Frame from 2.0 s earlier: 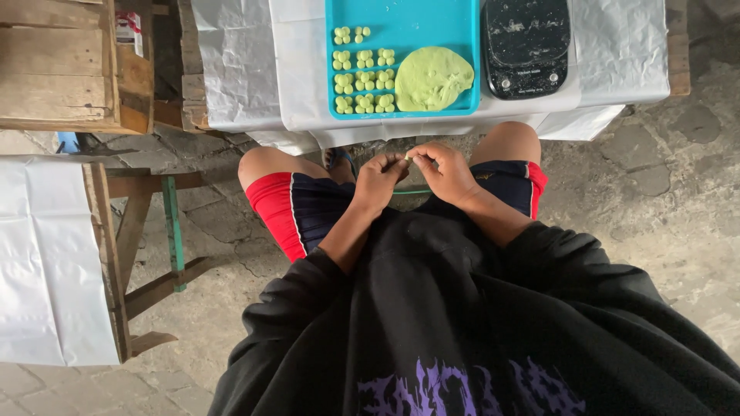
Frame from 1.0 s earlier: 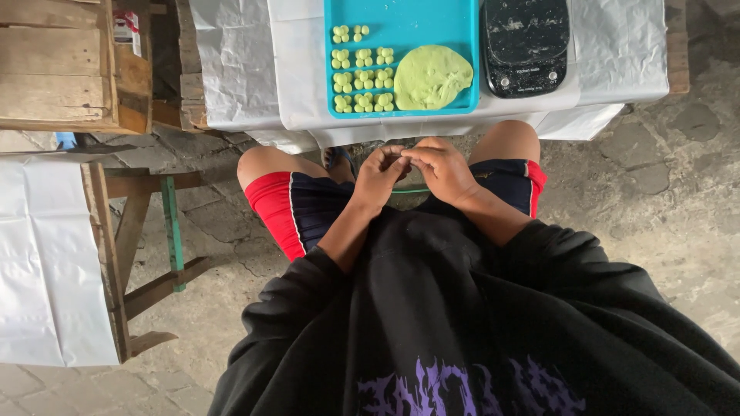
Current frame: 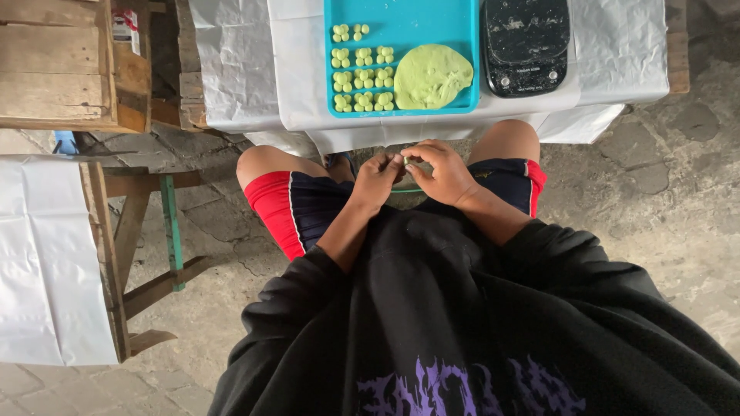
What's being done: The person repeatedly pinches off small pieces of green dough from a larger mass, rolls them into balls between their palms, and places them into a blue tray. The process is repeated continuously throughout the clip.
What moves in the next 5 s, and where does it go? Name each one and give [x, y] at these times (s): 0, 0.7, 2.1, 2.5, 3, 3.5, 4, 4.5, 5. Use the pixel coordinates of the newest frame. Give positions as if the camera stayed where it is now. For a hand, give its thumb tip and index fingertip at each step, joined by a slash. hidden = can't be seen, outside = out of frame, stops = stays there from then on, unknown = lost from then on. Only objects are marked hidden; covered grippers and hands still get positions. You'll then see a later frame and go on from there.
left hand: [398, 156]/[404, 163] [406, 158]/[409, 166] [402, 156]/[407, 163] [404, 159]/[402, 166] [409, 162]/[408, 168] [418, 164]/[418, 167] [419, 157]/[417, 163] [410, 152]/[396, 164] [411, 158]/[416, 160]
right hand: [407, 162]/[401, 148] [412, 159]/[406, 144] [414, 155]/[407, 150] [407, 165]/[401, 149] [407, 166]/[413, 157] [409, 166]/[423, 166] [406, 165]/[420, 166] [407, 167]/[418, 164] [408, 166]/[408, 159]

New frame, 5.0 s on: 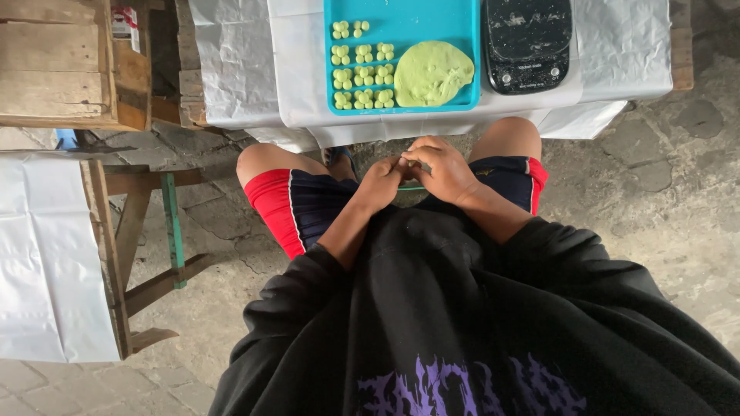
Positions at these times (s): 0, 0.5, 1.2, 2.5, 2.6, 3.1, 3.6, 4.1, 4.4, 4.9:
right hand: [409, 165]/[409, 158] [402, 169]/[403, 157] [405, 172]/[399, 155] [407, 170]/[406, 159] [411, 166]/[412, 158] [402, 177]/[407, 159] [410, 165]/[416, 158] [411, 169]/[421, 166] [407, 169]/[411, 159] [406, 173]/[413, 156]

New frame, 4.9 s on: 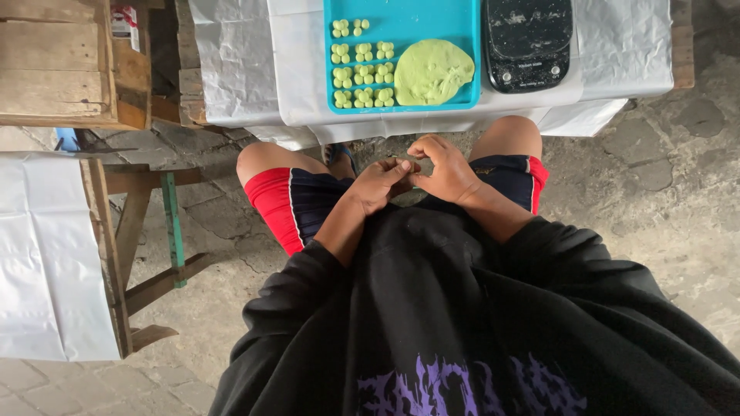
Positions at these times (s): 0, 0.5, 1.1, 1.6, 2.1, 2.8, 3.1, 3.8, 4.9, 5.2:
small green dough ball: hidden hidden [387, 180] hidden hidden [393, 194] hidden hidden hidden hidden
left hand: [410, 160]/[412, 165] [408, 158]/[410, 163] [351, 123]/[428, 112] [330, 190]/[393, 132] [307, 178]/[366, 131] [321, 147]/[408, 115] [343, 139]/[419, 110] [315, 126]/[399, 99] [312, 126]/[405, 105] [325, 135]/[417, 119]
right hand: [406, 172]/[414, 154] [407, 169]/[411, 150] [395, 182]/[391, 175] [360, 251]/[343, 154] [339, 284]/[292, 213] [444, 145]/[403, 43] [350, 245]/[341, 143] [344, 266]/[308, 196] [341, 204]/[332, 113] [344, 200]/[342, 108]

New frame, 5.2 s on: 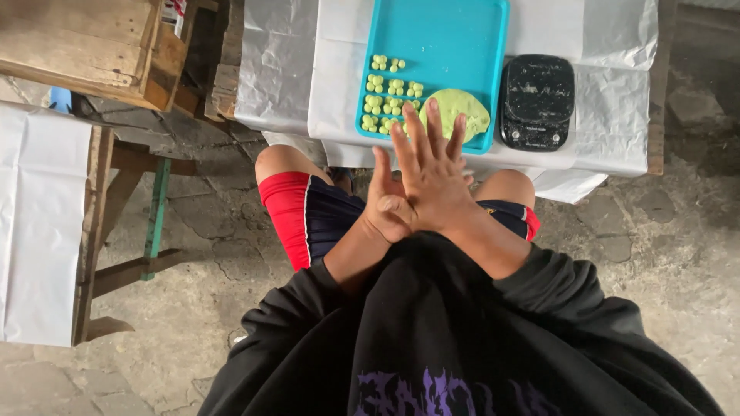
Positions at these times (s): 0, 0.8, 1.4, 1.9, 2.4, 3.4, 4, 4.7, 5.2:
small green dough ball: hidden hidden [424, 200] [426, 200] [427, 199] [405, 179] [410, 178] [419, 93] [406, 81]
left hand: [366, 145]/[452, 147] [369, 146]/[436, 135] [382, 149]/[453, 151] [364, 140]/[429, 113] [390, 144]/[464, 148] [366, 130]/[437, 124] [374, 129]/[441, 126] [432, 150]/[451, 175] [459, 178]/[460, 178]
right hand: [376, 205]/[393, 122] [378, 244]/[379, 165] [402, 217]/[413, 126] [367, 221]/[383, 141] [419, 199]/[428, 118] [428, 170]/[432, 157] [402, 185]/[411, 169] [420, 98]/[424, 88] [406, 87]/[411, 81]

